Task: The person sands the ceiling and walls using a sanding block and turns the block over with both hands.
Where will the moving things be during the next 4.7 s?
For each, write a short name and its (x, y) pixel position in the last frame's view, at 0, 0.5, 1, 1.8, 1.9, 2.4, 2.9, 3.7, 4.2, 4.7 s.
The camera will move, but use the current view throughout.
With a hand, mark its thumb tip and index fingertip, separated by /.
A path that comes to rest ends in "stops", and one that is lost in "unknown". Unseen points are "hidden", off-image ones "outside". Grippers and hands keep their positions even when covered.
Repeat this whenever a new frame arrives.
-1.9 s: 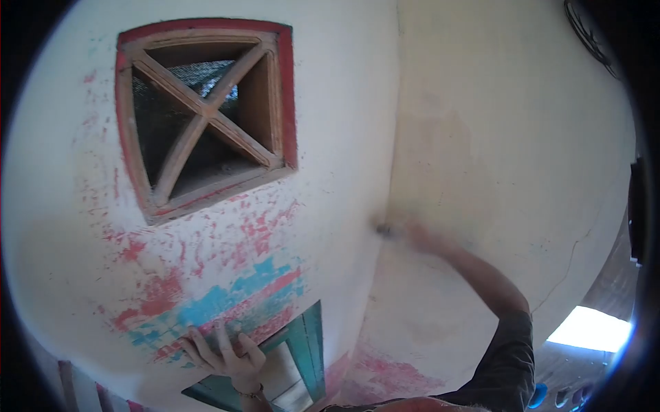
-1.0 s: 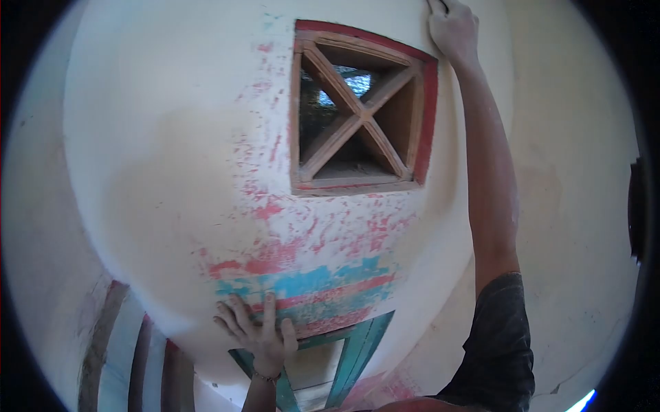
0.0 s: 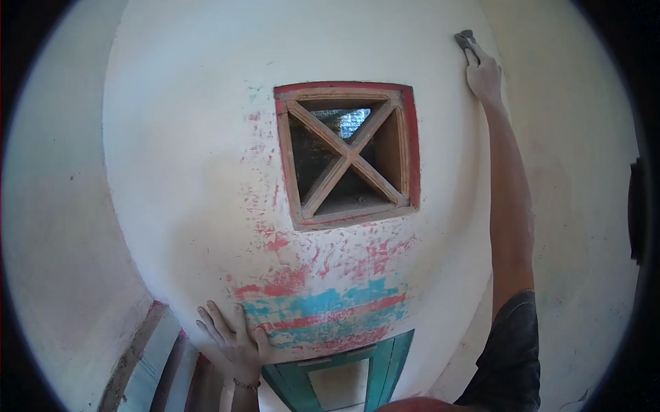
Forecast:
dark gray sandpaper pad: (466, 41) outside outside outside outside (136, 98) (153, 202) (215, 331) (177, 258) (188, 259)
left hand: (254, 328)/(234, 305) (245, 334)/(227, 310) (242, 337)/(223, 313) unknown
right hand: (464, 47)/(464, 37) outside outside unknown

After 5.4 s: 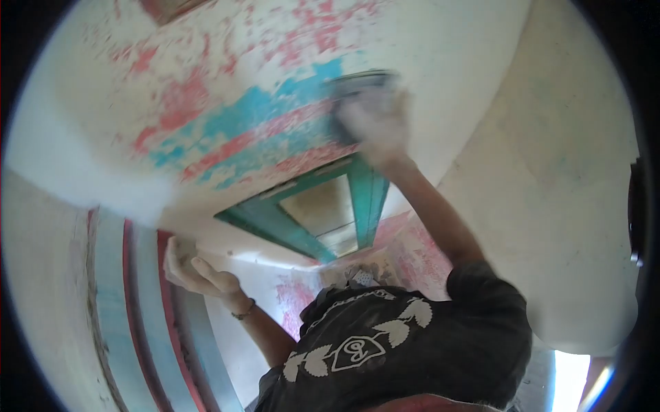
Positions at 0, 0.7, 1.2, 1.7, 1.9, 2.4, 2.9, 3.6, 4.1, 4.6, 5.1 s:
dark gray sandpaper pad: (361, 103) (481, 20) (453, 140) (411, 240) (458, 271) (582, 376) hidden hidden hidden hidden hidden
left hand: (194, 257)/(171, 238) (253, 153)/(207, 129) (256, 153)/(211, 129) (338, 187)/(318, 150) (418, 221)/(423, 189) (551, 238)/(571, 217) (544, 247)/(564, 230) (559, 241)/(577, 222) unknown
right hand: (369, 129)/(357, 106) (470, 51)/(479, 24) (434, 154)/(445, 140) (415, 239)/(415, 236) (459, 276)/(458, 274) unknown

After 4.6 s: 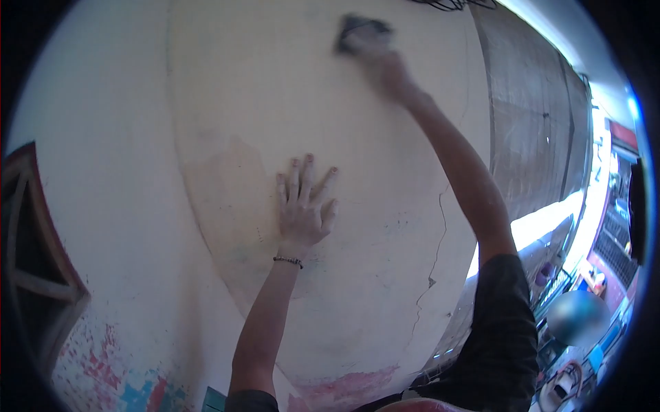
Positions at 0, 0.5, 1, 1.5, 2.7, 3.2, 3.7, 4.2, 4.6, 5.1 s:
dark gray sandpaper pad: (363, 36) (475, 161) (447, 373) (440, 368) (459, 304) (422, 331) (438, 337) (437, 335) (422, 336) (424, 336)
left hand: (333, 202)/(332, 168) (335, 200)/(335, 166) (352, 205)/(350, 176) (373, 271)/(368, 246) (348, 278)/(344, 258) stops
right hand: (381, 49)/(367, 30) (474, 186)/(471, 167) (455, 372)/(452, 367) (450, 370)/(446, 366) (453, 312)/(459, 304) (418, 331)/(426, 327) (433, 340)/(438, 337) (432, 334)/(439, 332) (419, 333)/(428, 329) (424, 331)/(434, 327)

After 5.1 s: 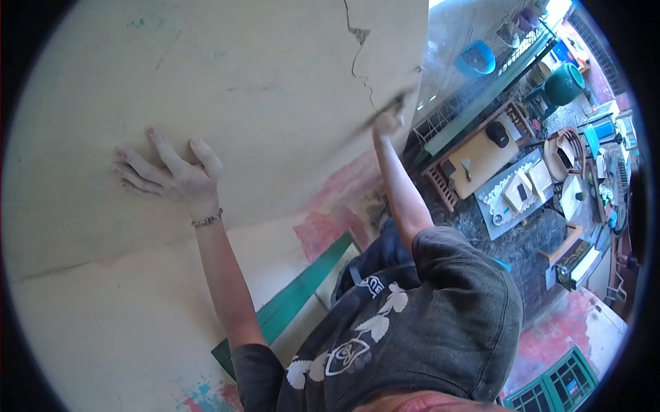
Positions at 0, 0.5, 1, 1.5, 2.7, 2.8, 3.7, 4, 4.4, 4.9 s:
dark gray sandpaper pad: (395, 105) (408, 108) (406, 117) (384, 110) (372, 174) (363, 186) (360, 204) (365, 207) (370, 208) (375, 209)
left hand: (194, 135)/(149, 122) (197, 136)/(151, 124) (198, 134)/(150, 123) (195, 134)/(150, 122) (357, 179)/(349, 171) (357, 187)/(353, 182) (350, 204)/(349, 206) (356, 205)/(351, 218) (360, 204)/(359, 212) (369, 209)/(369, 220)
right hand: (392, 99)/(405, 88) (401, 111)/(410, 109) (407, 109)/(411, 108) (378, 125)/(382, 116) (377, 169)/(377, 163) (366, 182)/(365, 176) (370, 200)/(372, 192) (379, 204)/(379, 195) (384, 203)/(386, 194) (389, 205)/(390, 195)

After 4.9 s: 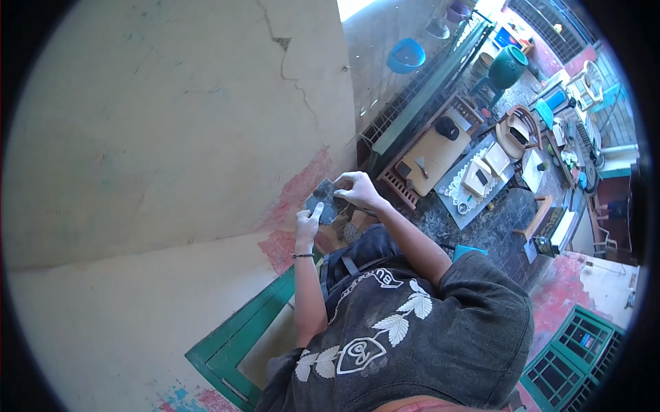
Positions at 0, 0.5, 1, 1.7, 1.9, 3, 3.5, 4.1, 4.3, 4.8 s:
dark gray sandpaper pad: (326, 201) (358, 194) (353, 196) (332, 191) (327, 190) (326, 199) (332, 195) (311, 193) (296, 198) (295, 202)
left hand: (320, 203)/(323, 214) (349, 196)/(347, 202) (342, 199)/(337, 214) (323, 199)/(322, 198) (318, 196)/(313, 197) (322, 205)/(320, 211) (325, 203)/(321, 209) (310, 197)/(304, 203) (292, 206)/(289, 215) (295, 210)/(297, 214)
right hand: (337, 193)/(337, 184) (373, 192)/(374, 187) (365, 189)/(366, 184) (349, 191)/(351, 190) (345, 191)/(347, 190) (342, 193)/(343, 189) (351, 193)/(352, 189) (333, 183)/(332, 166) (314, 189)/(315, 184) (313, 199)/(308, 187)

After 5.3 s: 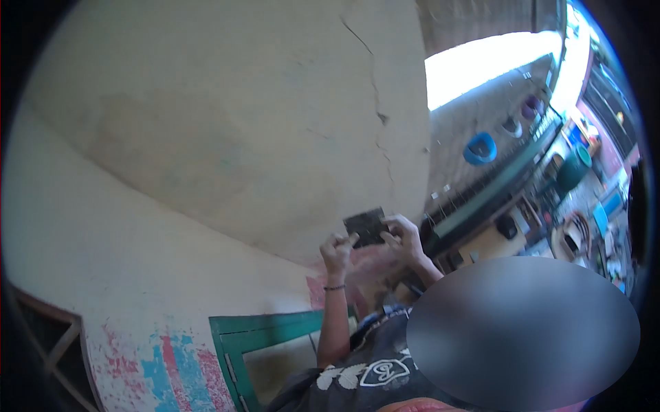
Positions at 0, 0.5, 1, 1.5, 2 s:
dark gray sandpaper pad: (366, 228) (397, 236) (417, 248) (425, 251) (434, 259)
left hand: (355, 235)/(348, 246) (384, 243)/(380, 253) (405, 254)/(401, 258) (412, 251)/(407, 256) (424, 257)/(425, 258)
right hand: (385, 235)/(384, 223) (409, 244)/(409, 228) (426, 240)/(427, 234) (434, 244)/(433, 240) (442, 253)/(438, 247)

